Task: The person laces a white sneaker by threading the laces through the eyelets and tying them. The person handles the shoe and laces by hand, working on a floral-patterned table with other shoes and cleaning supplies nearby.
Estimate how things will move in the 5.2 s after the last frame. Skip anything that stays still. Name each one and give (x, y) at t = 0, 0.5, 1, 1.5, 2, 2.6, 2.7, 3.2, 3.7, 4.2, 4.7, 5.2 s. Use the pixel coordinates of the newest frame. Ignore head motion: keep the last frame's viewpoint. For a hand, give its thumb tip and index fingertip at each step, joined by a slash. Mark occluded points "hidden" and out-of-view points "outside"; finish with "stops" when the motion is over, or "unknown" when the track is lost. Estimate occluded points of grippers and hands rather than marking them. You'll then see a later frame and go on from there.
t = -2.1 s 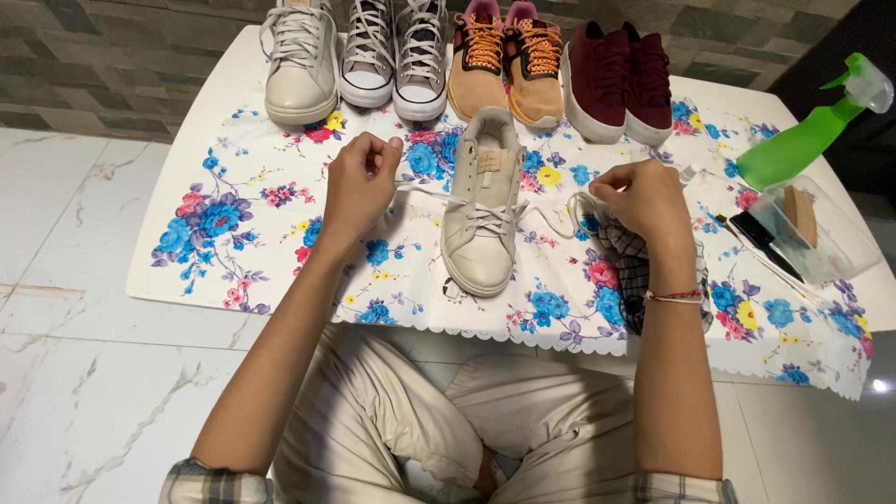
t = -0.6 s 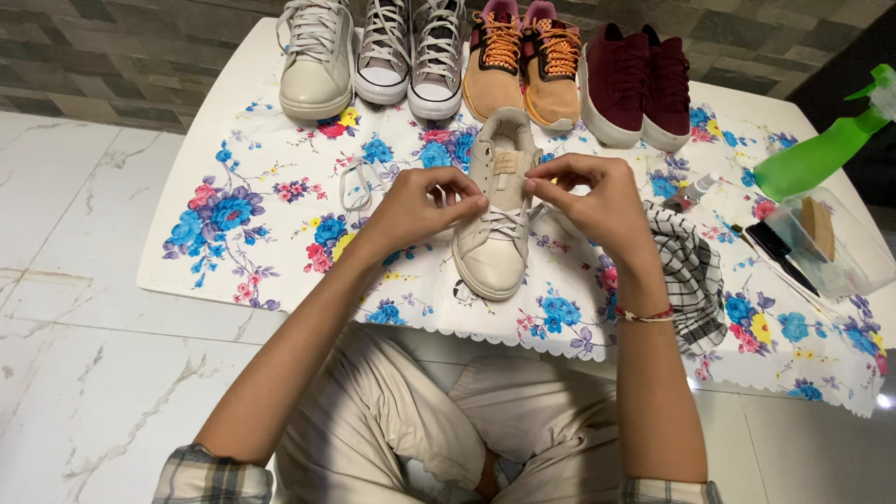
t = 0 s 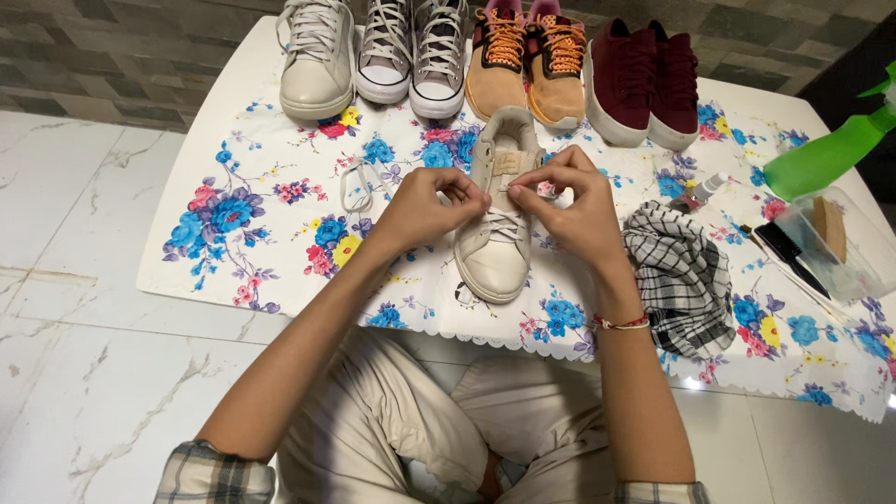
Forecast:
left hand: (482, 203)/(479, 201) (476, 203)/(481, 199) (481, 200)/(480, 199) (473, 191)/(478, 190) (465, 193)/(471, 192) (418, 170)/(410, 176) (403, 164)/(396, 167) (318, 134)/(323, 131) (397, 146)/(372, 123) (481, 193)/(474, 197) (455, 169)/(453, 175) (407, 151)/(402, 155)
right hand: (512, 194)/(517, 182) (497, 196)/(501, 194) (492, 194)/(494, 191) (511, 174)/(508, 168) (567, 146)/(546, 158) (520, 158)/(531, 160) (525, 156)/(532, 159) (532, 155)/(532, 164) (569, 143)/(543, 164) (562, 148)/(537, 167) (552, 153)/(533, 167) (525, 172)/(533, 173)

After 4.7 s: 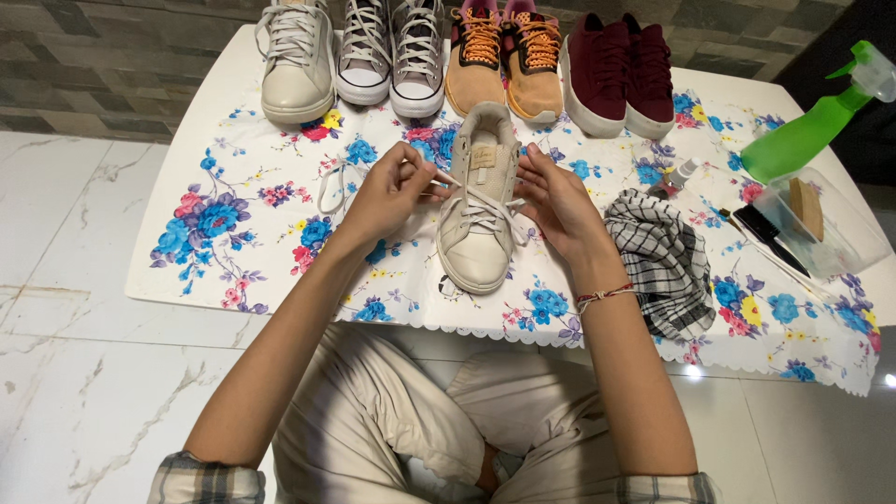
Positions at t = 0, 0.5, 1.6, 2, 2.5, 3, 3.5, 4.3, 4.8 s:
left hand: (434, 165)/(432, 171) (386, 149)/(381, 154) (449, 184)/(444, 211) (458, 189)/(454, 192) (428, 173)/(427, 176) (421, 177)/(421, 178) (371, 136)/(372, 145) (336, 162)/(344, 153) (360, 113)/(359, 129)
right hand: (528, 146)/(512, 161) (503, 166)/(513, 167) (510, 158)/(513, 162) stops

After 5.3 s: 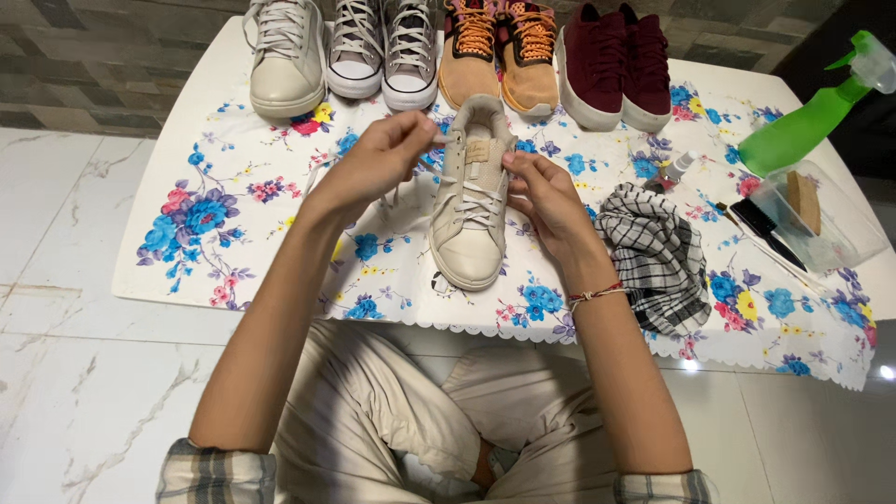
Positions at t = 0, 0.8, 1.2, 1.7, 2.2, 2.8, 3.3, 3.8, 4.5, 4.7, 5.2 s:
left hand: (434, 125)/(442, 147) (441, 167)/(443, 161) (447, 168)/(451, 153) (473, 167)/(472, 160) (496, 173)/(489, 173) (496, 173)/(490, 177) (500, 169)/(492, 172) (503, 169)/(496, 174) (422, 105)/(457, 119) (414, 103)/(454, 118) (410, 104)/(453, 120)
right hand: (500, 153)/(505, 157) (548, 130)/(506, 154) (546, 132)/(506, 156) (498, 148)/(511, 152) (517, 156)/(515, 156) (520, 158)/(516, 158) (517, 158)/(514, 158) (528, 144)/(513, 155) (507, 176)/(510, 174) (516, 171)/(515, 174) (552, 166)/(556, 161)

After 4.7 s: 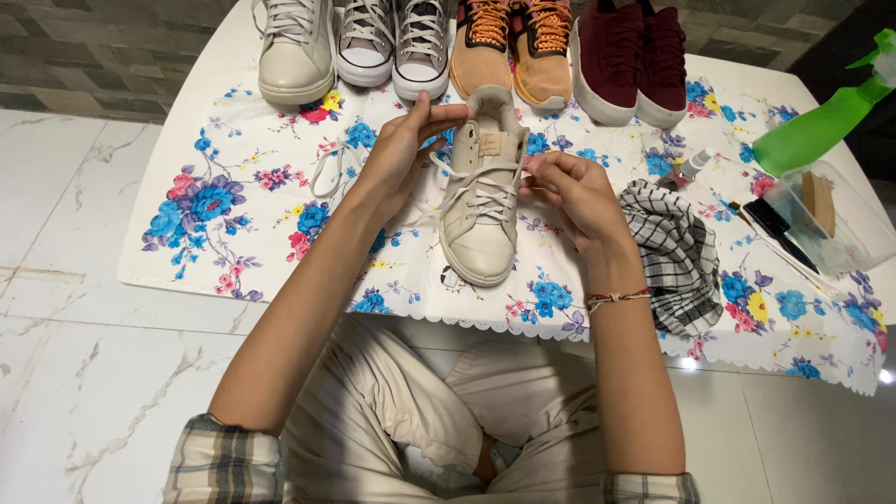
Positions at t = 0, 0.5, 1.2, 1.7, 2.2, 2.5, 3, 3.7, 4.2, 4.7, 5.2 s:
right hand: (529, 165)/(527, 168) (565, 161)/(570, 156) (570, 144)/(561, 140) (526, 168)/(523, 165) (550, 159)/(542, 161) (574, 152)/(569, 153) (572, 153)/(573, 151) (526, 163)/(522, 156) (548, 158)/(537, 161) (609, 150)/(596, 147) (592, 141)/(589, 117)

